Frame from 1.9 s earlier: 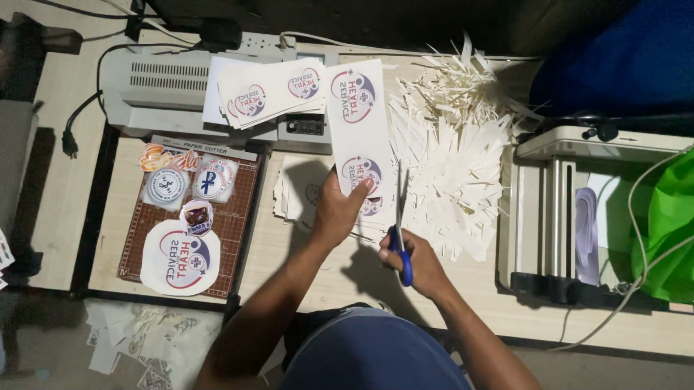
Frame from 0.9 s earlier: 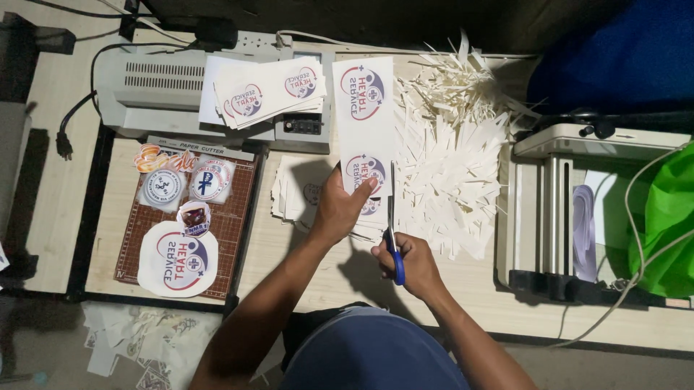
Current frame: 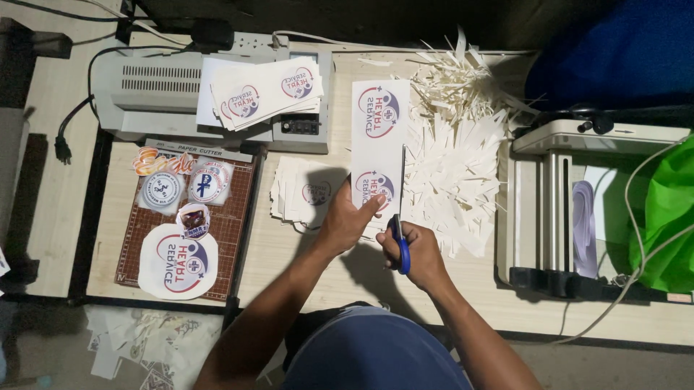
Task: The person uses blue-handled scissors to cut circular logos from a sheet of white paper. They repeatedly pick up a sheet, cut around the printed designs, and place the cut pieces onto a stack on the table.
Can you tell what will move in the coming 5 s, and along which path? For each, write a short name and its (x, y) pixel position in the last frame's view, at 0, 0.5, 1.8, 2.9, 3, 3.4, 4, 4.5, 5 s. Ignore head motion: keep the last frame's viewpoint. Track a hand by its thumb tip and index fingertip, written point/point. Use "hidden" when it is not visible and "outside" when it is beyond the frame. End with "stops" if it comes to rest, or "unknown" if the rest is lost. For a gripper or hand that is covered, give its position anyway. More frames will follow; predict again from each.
blue-handled scissors: (400, 217) (411, 203) (424, 191) (454, 183) (449, 184) (435, 192) (429, 198) (418, 204) (418, 203)
white paper strip with two logos: (378, 152) (389, 168) (399, 182) (363, 181) (338, 153) (257, 80) stops
left hand: (383, 196)/(379, 185) (388, 215)/(385, 198) (395, 228)/(392, 212) (320, 190)/(319, 183) (296, 170)/(299, 165) (222, 104)/(222, 101) (243, 126)/(231, 119) (309, 200)/(285, 182) (300, 188)/(294, 185)
right hand: (377, 236)/(387, 247) (388, 222)/(387, 226) (400, 211)/(397, 216) (424, 200)/(426, 199) (421, 203)/(421, 202) (411, 207)/(410, 209) (407, 214)/(406, 217) (398, 223)/(397, 226) (397, 223)/(397, 226)

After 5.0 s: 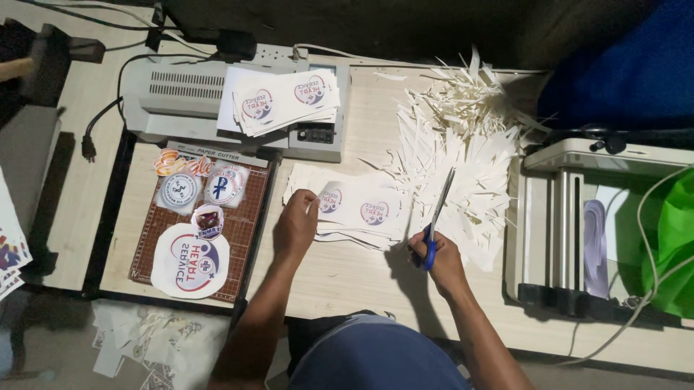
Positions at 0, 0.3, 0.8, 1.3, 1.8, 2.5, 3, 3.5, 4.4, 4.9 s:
blue-handled scissors: (434, 222) (440, 214) (446, 203) (410, 230) (395, 238) (402, 236) (421, 228) (433, 228) (429, 218) (397, 242)
white paper strip with two logos: (354, 207) (373, 205) (366, 199) (341, 185) (336, 179) (339, 180) (367, 191) (386, 188) (391, 161) (370, 145)
left hand: (318, 202)/(312, 199) (326, 196)/(323, 196) (368, 230)/(374, 221) (375, 196)/(374, 187) (379, 188)/(370, 175) (386, 189)/(379, 177) (407, 209)/(404, 199) (422, 209)/(419, 201) (387, 201)/(382, 192) (376, 185)/(369, 171)
right hand: (413, 241)/(412, 243) (417, 226)/(419, 226) (417, 218)/(421, 219) (388, 251)/(390, 246) (377, 260)/(380, 258) (381, 255)/(387, 262) (401, 246)/(403, 252) (411, 243)/(415, 253) (406, 235)/(405, 234) (379, 265)/(383, 264)

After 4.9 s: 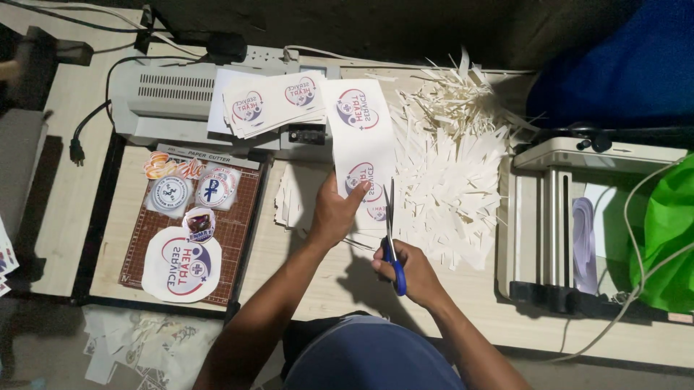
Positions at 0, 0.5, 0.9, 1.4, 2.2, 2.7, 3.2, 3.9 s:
blue-handled scissors: (390, 241) (392, 238) (398, 229) (400, 225) (406, 212) (415, 204) (425, 198) (486, 183)
white paper strip with two logos: (361, 143) (361, 143) (374, 160) (378, 158) (381, 172) (391, 181) (399, 189) (400, 232)
left hand: (369, 183)/(361, 170) (369, 183)/(363, 168) (377, 199)/(372, 181) (379, 201)/(376, 180) (382, 213)/(381, 196) (386, 222)/(386, 200) (394, 229)/(394, 208) (374, 258)/(377, 223)
right hand: (373, 263)/(377, 262) (373, 257)/(381, 266) (380, 250)/(383, 254) (379, 244)/(386, 254) (384, 231)/(385, 239) (393, 222)/(390, 225) (402, 216)/(398, 218) (451, 203)/(455, 200)

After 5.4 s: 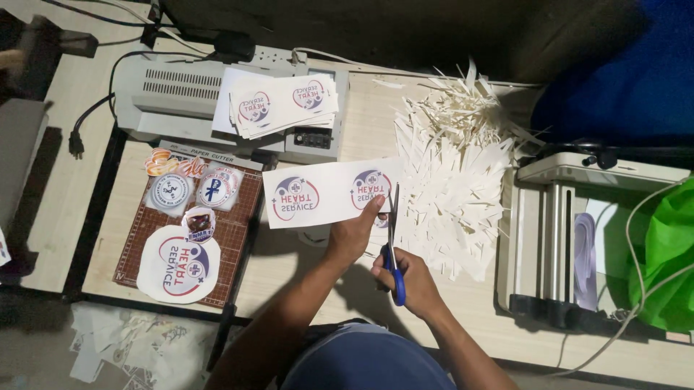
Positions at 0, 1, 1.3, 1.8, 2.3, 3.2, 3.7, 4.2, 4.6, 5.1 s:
blue-handled scissors: (391, 248) (412, 238) (448, 221) (426, 224) (392, 253) (396, 245) (399, 238) (409, 226) (411, 223) (427, 217)
white paper strip with two logos: (332, 193) (358, 197) (374, 197) (383, 188) (366, 160) (377, 175) (378, 172) (391, 188) (392, 188) (405, 207)
left hand: (381, 199)/(378, 191) (403, 216)/(398, 207) (395, 240)/(396, 226) (390, 219)/(384, 204) (374, 198)/(368, 176) (381, 213)/(376, 190) (382, 210)/(377, 189) (389, 226)/(385, 202) (391, 227)/(387, 203) (398, 244)/(397, 221)
right hand: (373, 270)/(378, 272) (390, 255)/(393, 263) (422, 241)/(419, 240) (401, 242)/(405, 241) (375, 278)/(378, 276) (377, 265)/(381, 269) (378, 254)/(384, 265) (388, 245)/(390, 250) (386, 243)/(389, 253) (404, 236)/(399, 236)

